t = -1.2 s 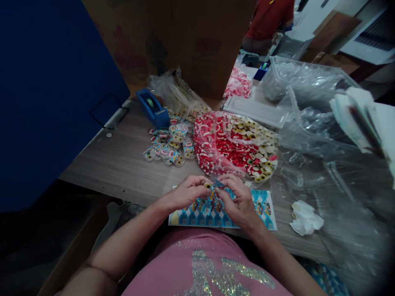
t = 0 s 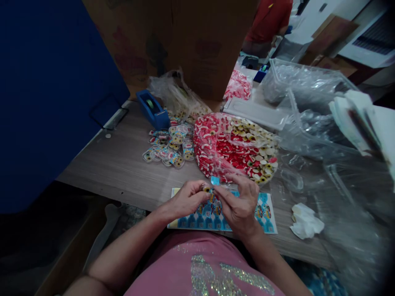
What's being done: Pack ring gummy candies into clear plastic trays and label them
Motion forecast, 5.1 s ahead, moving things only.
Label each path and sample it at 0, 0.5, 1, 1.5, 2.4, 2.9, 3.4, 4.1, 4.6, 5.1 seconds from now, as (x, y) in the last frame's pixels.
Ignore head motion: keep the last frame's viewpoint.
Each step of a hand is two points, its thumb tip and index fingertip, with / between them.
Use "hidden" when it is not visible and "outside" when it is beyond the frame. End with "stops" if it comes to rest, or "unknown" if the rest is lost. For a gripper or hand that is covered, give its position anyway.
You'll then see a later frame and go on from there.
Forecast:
clear plastic candy tray: (209, 191) (212, 189) (218, 185) (215, 181) (214, 182) (210, 186) (168, 139) (162, 141) stops
blue cartoon label: (214, 186) (217, 190) (218, 186) (215, 185) (214, 185) (188, 163) (169, 145) (163, 143) stops
sheet of blue labels: (222, 212) (222, 212) (222, 212) (222, 212) (222, 212) (222, 212) (222, 212) (222, 212) (217, 208) (211, 208)
left hand: (212, 197)/(208, 199) (214, 191)/(212, 193) (216, 185)/(209, 184) (216, 187)/(212, 185) (213, 186)/(209, 179) (215, 189)/(212, 186) (174, 140)/(166, 132) (171, 146)/(164, 135) (182, 189)/(185, 179) (181, 185)/(183, 177)
right hand: (221, 191)/(215, 187) (221, 188)/(218, 188) (215, 193)/(215, 189) (221, 185)/(221, 184) (219, 191)/(214, 194) (217, 193)/(214, 184) (285, 194)/(280, 195) (287, 178)/(282, 176) (279, 207)/(272, 191) (287, 207)/(281, 206)

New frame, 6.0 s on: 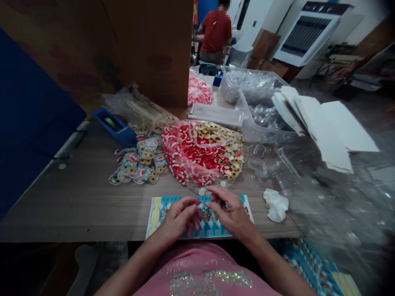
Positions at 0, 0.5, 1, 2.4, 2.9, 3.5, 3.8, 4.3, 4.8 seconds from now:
clear plastic candy tray: (206, 197) (203, 197) (197, 202) (193, 211) stops
yellow eye gummy: hidden hidden hidden hidden hidden (215, 185) (194, 203) stops
left hand: (199, 206)/(203, 204) (198, 196)/(202, 190) (197, 192)/(200, 191) (189, 189)/(203, 194) (196, 201)/(198, 196) (188, 192)/(201, 195) (190, 195)/(201, 195) (193, 196)/(201, 197) (190, 197)/(198, 198)
right hand: (206, 203)/(202, 195) (208, 190)/(206, 191) (200, 197)/(201, 204) (199, 191)/(192, 191) (227, 167)/(227, 168) (217, 183)/(214, 187) (200, 198)/(195, 197) (201, 200)/(194, 198) (223, 168)/(223, 171)

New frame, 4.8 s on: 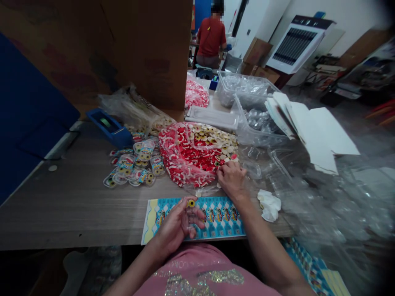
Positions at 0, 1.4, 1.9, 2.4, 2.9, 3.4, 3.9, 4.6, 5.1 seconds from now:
clear plastic candy tray: (189, 215) (193, 206) (194, 205) (192, 203) (193, 204) (195, 206) (189, 206) (187, 206) (191, 206)
yellow eye gummy: (191, 203) (194, 196) (194, 195) (193, 194) (196, 194) (197, 198) (193, 199) (191, 200) (195, 198)
crumpled white tissue: (269, 206) (269, 206) (269, 206) (269, 206) (269, 206) (269, 206) (265, 199) (262, 193) (264, 197)
left hand: (188, 199)/(195, 200) (189, 190)/(199, 191) (187, 187)/(198, 190) (185, 186)/(195, 189) (189, 190)/(195, 188) (191, 195)/(198, 193) (190, 196)/(195, 193) (187, 196)/(192, 194) (186, 195)/(195, 195)
right hand: (220, 169)/(220, 172) (197, 214)/(195, 215) (200, 218)/(195, 214) (198, 215)/(195, 219) (196, 216)/(192, 217) (198, 213)/(191, 211) (267, 205)/(264, 195) (258, 194)/(257, 192) (251, 188)/(249, 189)

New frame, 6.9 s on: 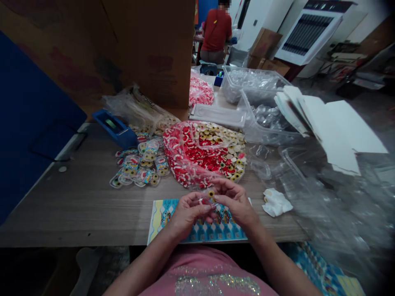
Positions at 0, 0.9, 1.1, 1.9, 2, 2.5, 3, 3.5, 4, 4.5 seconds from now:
clear plastic candy tray: (207, 198) (206, 203) (204, 209) (145, 199) (146, 199) (149, 214) (153, 215) (149, 224) (154, 215) (164, 215)
yellow eye gummy: (210, 194) (211, 200) (208, 206) (147, 194) (148, 193) (153, 209) (156, 211) (153, 221) (157, 209) (169, 209)
yellow eye gummy: (212, 200) (211, 207) (208, 213) (151, 198) (152, 198) (154, 217) (157, 219) (153, 230) (158, 217) (169, 217)
red and white mouth gummy: (201, 201) (200, 203) (198, 208) (168, 210) (164, 210) (142, 212) (146, 212) (143, 220) (147, 212) (157, 211)
clear plastic tray lid: (207, 197) (206, 203) (203, 208) (145, 198) (146, 198) (149, 214) (153, 214) (149, 223) (154, 214) (164, 214)
blue cartoon label: hidden hidden hidden (166, 221) (166, 221) (166, 223) (169, 219) (169, 217) (176, 230) (183, 218)
left hand: (213, 207)/(210, 199) (208, 206)/(206, 200) (205, 210)/(205, 206) (145, 203)/(142, 199) (145, 203)/(142, 199) (145, 215)/(147, 207) (148, 215)/(152, 209) (145, 223)/(151, 217) (149, 215)/(153, 209) (163, 213)/(165, 208)
right hand: (214, 198)/(211, 183) (212, 208)/(205, 198) (209, 212)/(201, 206) (169, 207)/(169, 206) (170, 205)/(169, 206) (169, 208)/(165, 211) (173, 219)/(163, 217) (173, 217)/(164, 215) (174, 223)/(167, 228) (185, 219)/(183, 220)

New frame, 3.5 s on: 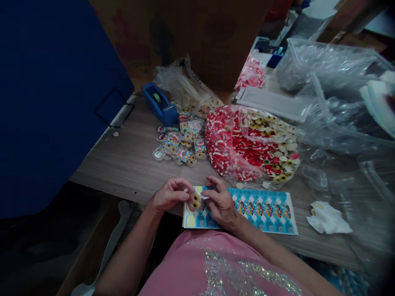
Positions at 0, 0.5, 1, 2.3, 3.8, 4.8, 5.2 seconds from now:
sheet of blue labels: (239, 209) (241, 215) (246, 216) stops
clear plastic candy tray: (193, 199) (194, 192) (204, 195) (235, 191) (245, 184) (228, 177) (229, 184)
yellow eye gummy: (196, 197) (198, 188) (210, 190) hidden (252, 181) (232, 174) (234, 184)
yellow eye gummy: (196, 205) (198, 195) (209, 197) hidden (252, 187) (223, 174) (226, 181)
red and white mouth gummy: (187, 193) (188, 187) (198, 189) hidden (236, 184) hidden hidden
clear plastic tray lid: (193, 198) (194, 191) (204, 194) (235, 190) (245, 183) (228, 177) (229, 183)
blue cartoon label: (204, 197) (209, 210) (228, 203) (236, 185) (242, 183) (230, 182) (228, 187)
left hand: (190, 197)/(193, 192) (191, 191)/(193, 186) (205, 193)/(204, 189) (235, 193)/(234, 187) (234, 190)/(228, 160) (226, 182)/(220, 176) (228, 188)/(224, 178)
right hand: (209, 198)/(201, 194) (209, 204)/(202, 207) (232, 205)/(231, 206) (235, 191)/(241, 176) (241, 192)/(236, 186) (243, 186)/(235, 183) (234, 192)/(228, 194)

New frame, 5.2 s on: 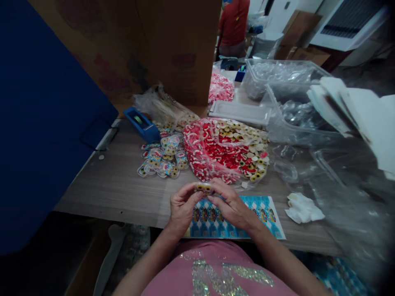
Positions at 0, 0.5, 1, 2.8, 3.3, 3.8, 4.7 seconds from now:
clear plastic candy tray: (204, 189) (204, 188) (170, 130) hidden hidden hidden hidden
clear plastic tray lid: (204, 188) (204, 188) (170, 129) hidden hidden hidden hidden
clear plastic candy tray: hidden hidden hidden hidden hidden (331, 117) (231, 177)
left hand: (202, 193)/(200, 185) (204, 196)/(201, 183) (176, 124)/(169, 119) unknown
right hand: (209, 196)/(204, 199) (205, 193)/(204, 197) (239, 191)/(232, 191) (298, 112)/(294, 109) (287, 115)/(290, 110) (330, 119)/(321, 119) (240, 190)/(236, 193)

